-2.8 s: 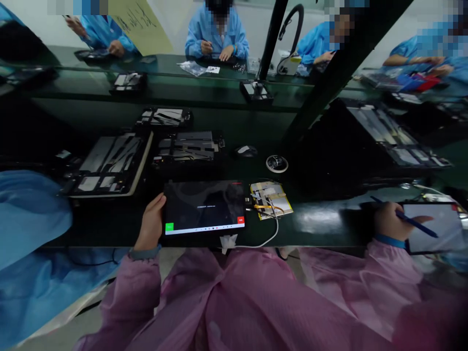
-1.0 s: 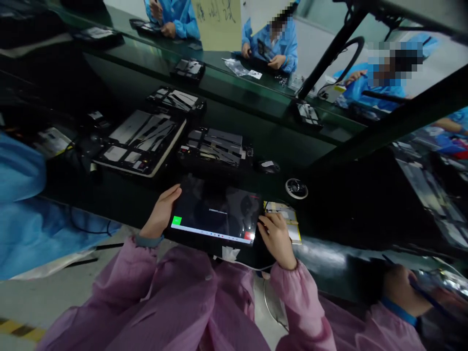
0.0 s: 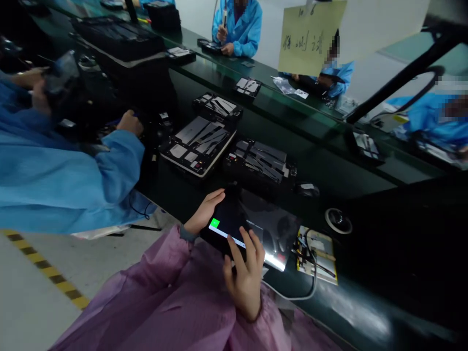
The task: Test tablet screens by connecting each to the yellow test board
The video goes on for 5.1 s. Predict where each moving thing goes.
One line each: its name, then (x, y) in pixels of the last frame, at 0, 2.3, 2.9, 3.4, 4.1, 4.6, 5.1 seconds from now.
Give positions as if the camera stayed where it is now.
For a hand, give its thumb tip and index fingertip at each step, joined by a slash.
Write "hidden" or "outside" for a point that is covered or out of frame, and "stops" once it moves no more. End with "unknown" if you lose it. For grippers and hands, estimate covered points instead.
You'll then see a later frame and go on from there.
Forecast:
black tablet with open back: (250, 228) hidden (230, 227) (241, 229) (240, 231) (240, 224) (240, 224)
yellow test board: (317, 254) (316, 256) (312, 255) (311, 256) (311, 255) (325, 259) (326, 257)
white cable: (301, 298) (301, 298) (301, 298) (301, 298) (301, 298) (301, 298) (309, 307)
right hand: (231, 257)/(227, 237) (323, 274)/(332, 262) (329, 257)/(318, 250) (323, 253)/(316, 243) (324, 255)/(315, 243) (341, 268)/(330, 258) (326, 283)/(319, 279)

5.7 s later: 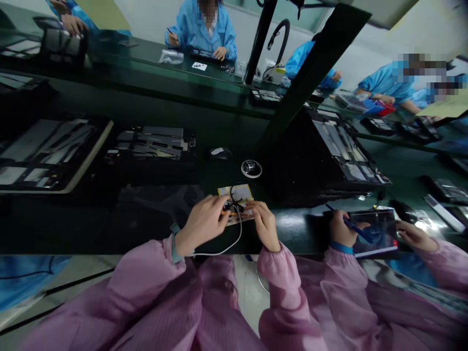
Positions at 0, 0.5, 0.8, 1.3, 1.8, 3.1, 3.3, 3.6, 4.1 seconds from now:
black tablet with open back: (157, 214) (157, 214) (157, 214) (177, 218) (142, 212) (193, 95) (174, 108) (150, 106) (150, 106)
black tablet with open back: (148, 143) (148, 143) (148, 143) (148, 143) (148, 143) (148, 143) (148, 143) (148, 143) (167, 193)
left hand: (226, 211)/(229, 200) (214, 204)/(217, 202) (214, 205)/(217, 204) (150, 207)/(144, 191) (53, 229)/(63, 211) (133, 175)/(147, 175) (135, 174)/(148, 173) (127, 165)/(133, 163) (121, 227)/(135, 224)
right hand: (250, 209)/(241, 210) (226, 205)/(225, 203) (226, 203)/(225, 202) (212, 203)/(209, 197) (208, 212)/(197, 196) (216, 101)/(217, 107) (198, 104)/(203, 106) (193, 127)/(195, 132) (209, 179)/(212, 170)

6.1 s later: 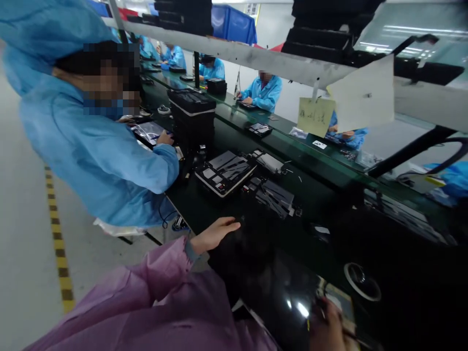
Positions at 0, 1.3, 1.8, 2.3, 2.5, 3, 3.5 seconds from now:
black tablet with open back: (265, 283) (261, 264) stops
left hand: (242, 224)/(240, 227) (189, 162)/(191, 159) (208, 148)/(216, 159) (210, 148)/(221, 156) (208, 147)/(218, 153) (209, 156)/(212, 152) (210, 157)/(213, 152)
right hand: (299, 291)/(298, 284) (291, 240)/(295, 226) (234, 180)/(232, 178) (231, 184)/(235, 179) (230, 184)/(236, 178) (228, 187)/(238, 179) (229, 189)/(239, 181)

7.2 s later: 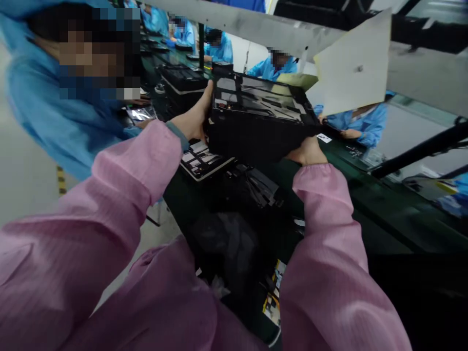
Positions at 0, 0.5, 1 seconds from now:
stack of black tablets: (260, 117) (211, 129) (207, 129)
left hand: (204, 81)/(223, 115) (164, 122)/(195, 139) (172, 149)/(177, 151)
right hand: (294, 114)/(279, 126) (246, 110)/(240, 119) (259, 118)/(257, 125)

